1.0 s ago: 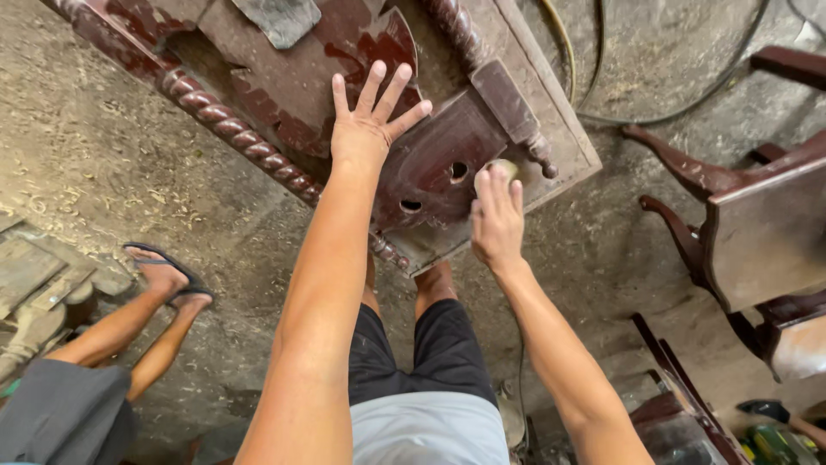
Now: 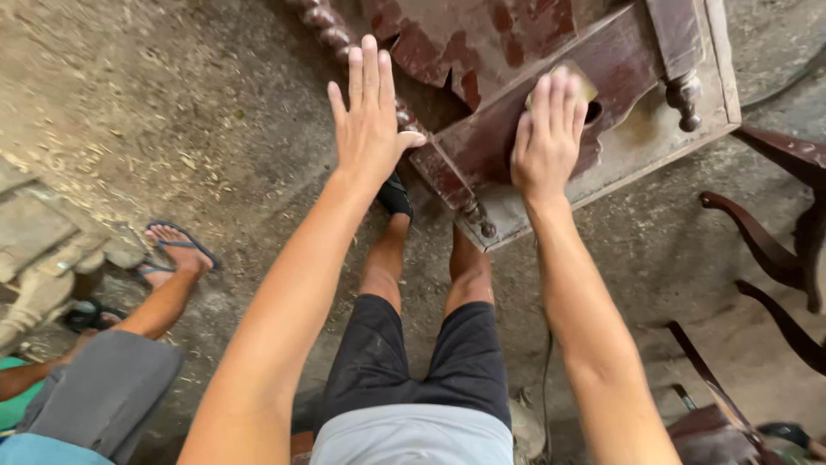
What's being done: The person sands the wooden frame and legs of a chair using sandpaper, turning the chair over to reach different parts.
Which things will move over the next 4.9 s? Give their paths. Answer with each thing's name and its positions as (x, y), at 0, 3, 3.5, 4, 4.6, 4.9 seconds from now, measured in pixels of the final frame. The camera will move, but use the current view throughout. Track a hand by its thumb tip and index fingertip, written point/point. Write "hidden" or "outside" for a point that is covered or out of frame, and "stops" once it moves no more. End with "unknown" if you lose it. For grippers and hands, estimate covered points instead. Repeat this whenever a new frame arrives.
small yellowish sandpaper piece: (563, 88) (575, 142) (528, 195) (560, 171) (596, 154) (626, 131)
left hand: (424, 137)/(391, 44) (400, 93)/(412, 59) (385, 102)/(417, 30) (450, 98)/(512, 77) (444, 91)/(512, 67) (445, 95)/(507, 74)
right hand: (521, 128)/(531, 95) (544, 179)/(546, 150) (529, 227)/(536, 197) (539, 175)/(561, 150) (542, 184)/(571, 163) (560, 154)/(593, 134)

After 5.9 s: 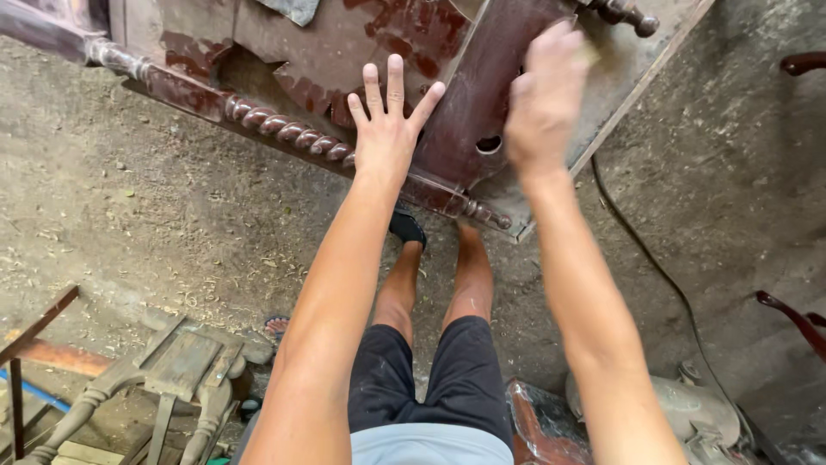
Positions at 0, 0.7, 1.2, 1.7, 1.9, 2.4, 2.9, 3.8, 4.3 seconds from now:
small yellowish sandpaper piece: (572, 52) (449, 200) (455, 202) (408, 168) (462, 214) (510, 220) (530, 323) (530, 226) (512, 254)
left hand: (394, 128)/(441, 84) (387, 132)/(441, 84) (395, 130)/(444, 86) (363, 124)/(389, 82) (362, 124)/(391, 77) (352, 142)/(392, 75) (385, 160)/(394, 93) (452, 222)/(450, 128) (450, 220)/(444, 128)
right hand: (521, 100)/(529, 64) (454, 207)/(444, 184) (430, 226)/(430, 202) (401, 208)/(390, 182) (438, 230)/(426, 206) (488, 245)/(491, 221) (540, 330)/(533, 311) (509, 241)/(517, 218) (500, 278)/(500, 253)

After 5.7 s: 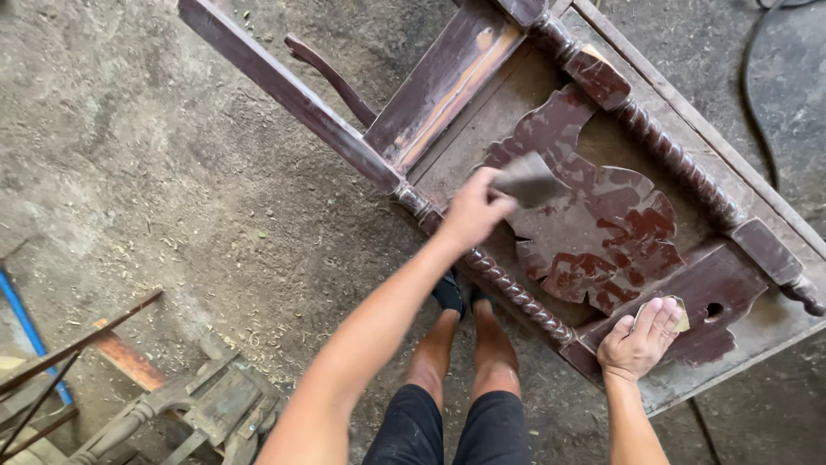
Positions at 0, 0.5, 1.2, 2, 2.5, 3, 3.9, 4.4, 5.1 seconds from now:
gray sandpaper sheet with yellow backing: (529, 181) (519, 198) (565, 218) (482, 217) (561, 99) (467, 191) (584, 156) (530, 201) (538, 217)
left hand: (509, 200)/(504, 183) (504, 192)/(510, 187) (525, 216)/(520, 172) (448, 252)/(446, 177) (452, 246)/(449, 171) (443, 253)/(447, 176) stops
right hand: (630, 317)/(659, 299) (660, 305)/(672, 288) (581, 215)/(566, 200) (477, 208)/(474, 181) (525, 142)/(536, 106) (480, 184)/(479, 155) (545, 193)/(564, 167) (522, 214)/(544, 186) (530, 221)/(550, 194)

